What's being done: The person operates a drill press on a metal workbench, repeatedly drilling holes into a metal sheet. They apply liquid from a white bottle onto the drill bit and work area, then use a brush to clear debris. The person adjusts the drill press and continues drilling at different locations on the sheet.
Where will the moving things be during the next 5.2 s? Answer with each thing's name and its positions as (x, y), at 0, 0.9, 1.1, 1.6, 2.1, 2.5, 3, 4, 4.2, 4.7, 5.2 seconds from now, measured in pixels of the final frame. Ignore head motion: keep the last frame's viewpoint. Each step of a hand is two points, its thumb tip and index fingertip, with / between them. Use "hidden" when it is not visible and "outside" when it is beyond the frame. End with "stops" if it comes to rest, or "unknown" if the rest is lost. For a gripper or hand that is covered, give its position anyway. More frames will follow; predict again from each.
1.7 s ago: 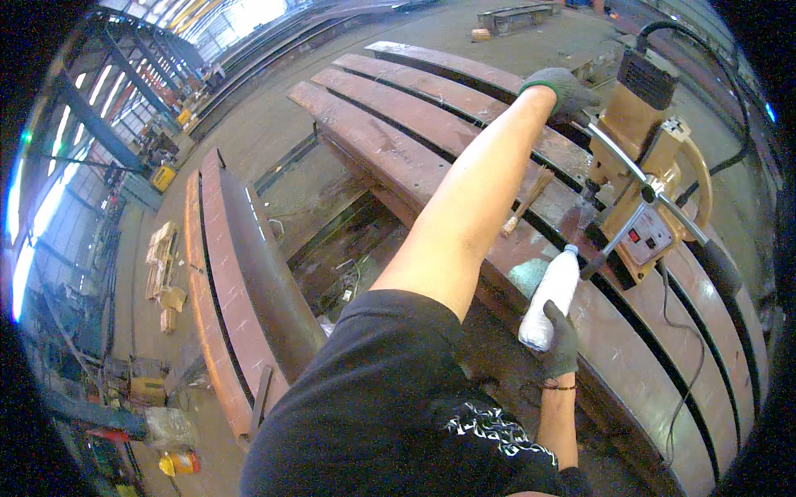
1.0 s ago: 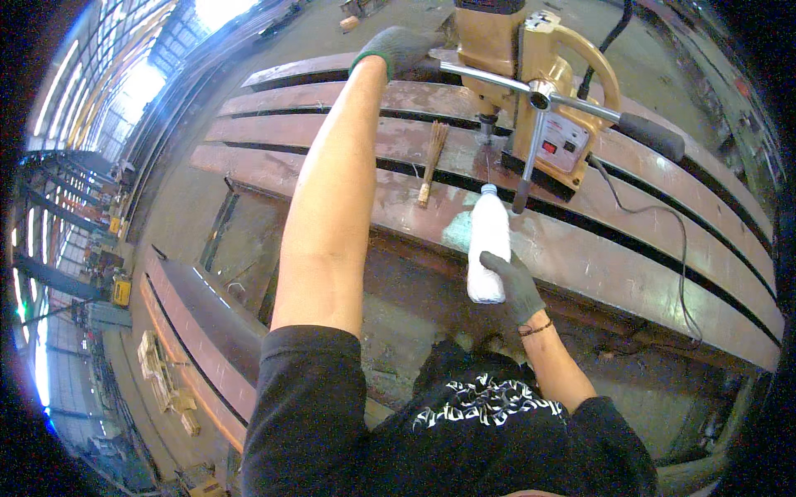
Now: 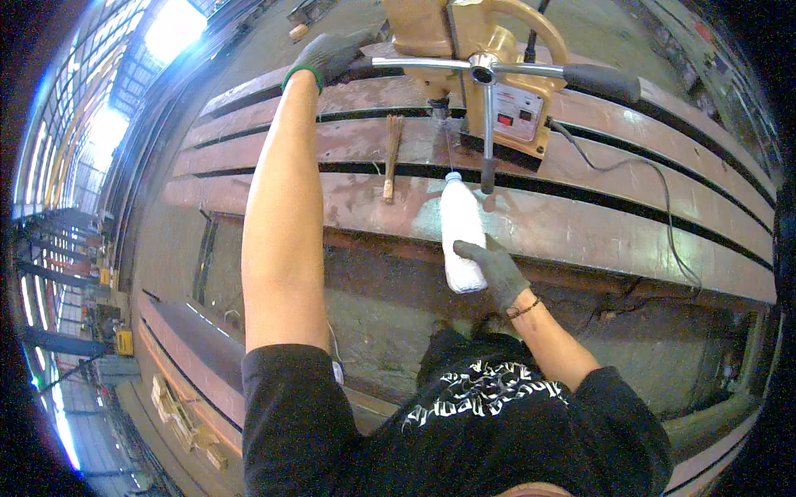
left hand: (362, 59)/(370, 46) (362, 58)/(364, 46) (364, 60)/(366, 49) (362, 62)/(364, 53) (360, 61)/(364, 50) (366, 65)/(366, 53) (369, 67)/(370, 52) (376, 55)/(366, 63) stops

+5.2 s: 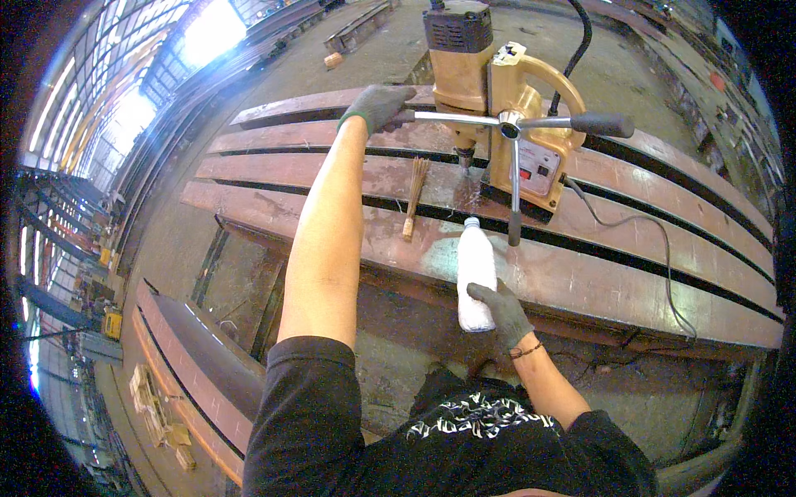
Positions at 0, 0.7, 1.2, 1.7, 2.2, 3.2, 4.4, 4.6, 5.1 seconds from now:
white plastic bottle: (476, 275) (476, 274) (477, 277) (476, 275) (476, 276) hidden (473, 277) (475, 275) (515, 282)
left hand: (409, 107)/(405, 104) (407, 110)/(403, 105) (407, 112)/(401, 105) (408, 115)/(405, 106) (410, 111)/(407, 111) (409, 116)/(405, 113) (409, 121)/(405, 115) (411, 121)/(407, 116) (400, 124)/(392, 111)

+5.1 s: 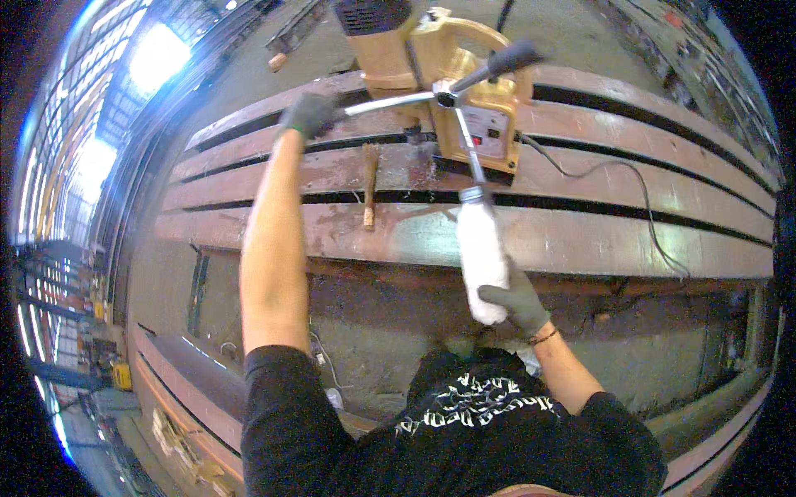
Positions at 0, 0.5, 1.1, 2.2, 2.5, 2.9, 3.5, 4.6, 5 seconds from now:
white plastic bottle: (481, 255) (646, 209) (641, 221) stops
brown bristle brush: (369, 186) (369, 186) (369, 186) (369, 186) (369, 159) (413, 186) (376, 195) (292, 209) (403, 179)
three-spoke drill feed handle: (445, 96) (453, 95) (445, 93) (465, 89) (488, 88) (489, 88) (479, 90) (469, 92) (475, 88)
left hand: (342, 113)/(332, 102) (586, 142)/(582, 120) (567, 188)/(556, 184) (409, 203)/(403, 195) (373, 178)/(367, 177) (417, 202)/(411, 179) (384, 217)/(369, 197) (332, 214)/(329, 194) (388, 208)/(390, 186)
right hand: (481, 291)/(483, 258) (617, 214)/(642, 216) (520, 184)/(535, 168) (514, 174)/(528, 171) (480, 183)/(490, 184) (485, 181)/(495, 185) (481, 184)/(493, 187) (483, 186)/(494, 190) (481, 182)/(495, 183)

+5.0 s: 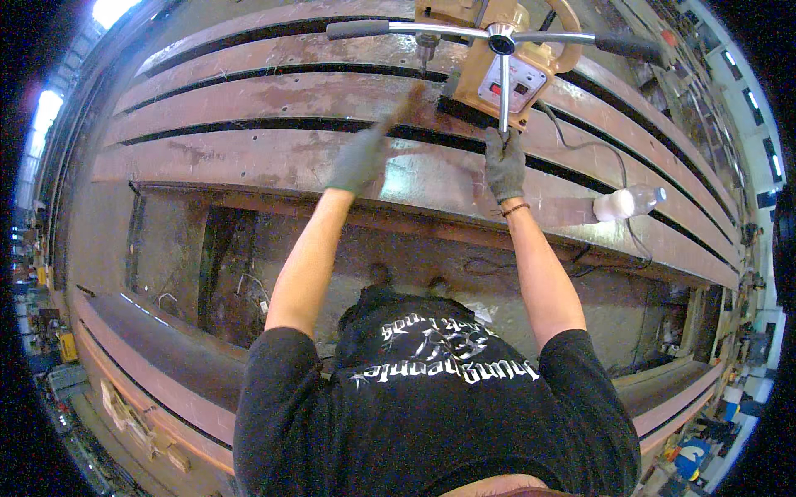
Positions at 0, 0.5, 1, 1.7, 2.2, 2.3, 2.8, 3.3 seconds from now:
brown bristle brush: (396, 114) (369, 100) (409, 108) (413, 129) (386, 131) (423, 159) (338, 140) (325, 151)
three-spoke drill feed handle: (501, 41) (502, 40) (492, 34) (516, 44) (526, 46) (527, 46) (531, 69) (527, 57)
left hand: (374, 144)/(379, 120) (366, 126)/(360, 109) (391, 123)/(400, 103) (395, 150)/(398, 135) (361, 159)/(374, 135) (389, 176)/(400, 156) (320, 162)/(308, 147) (416, 107)/(389, 79)
right hand: (487, 132)/(497, 136) (489, 131)/(497, 135) (490, 132)/(498, 130) (500, 132)/(506, 134) (506, 134)/(510, 141) (511, 138)/(516, 143) (510, 143)/(512, 147) (504, 141)/(508, 144)

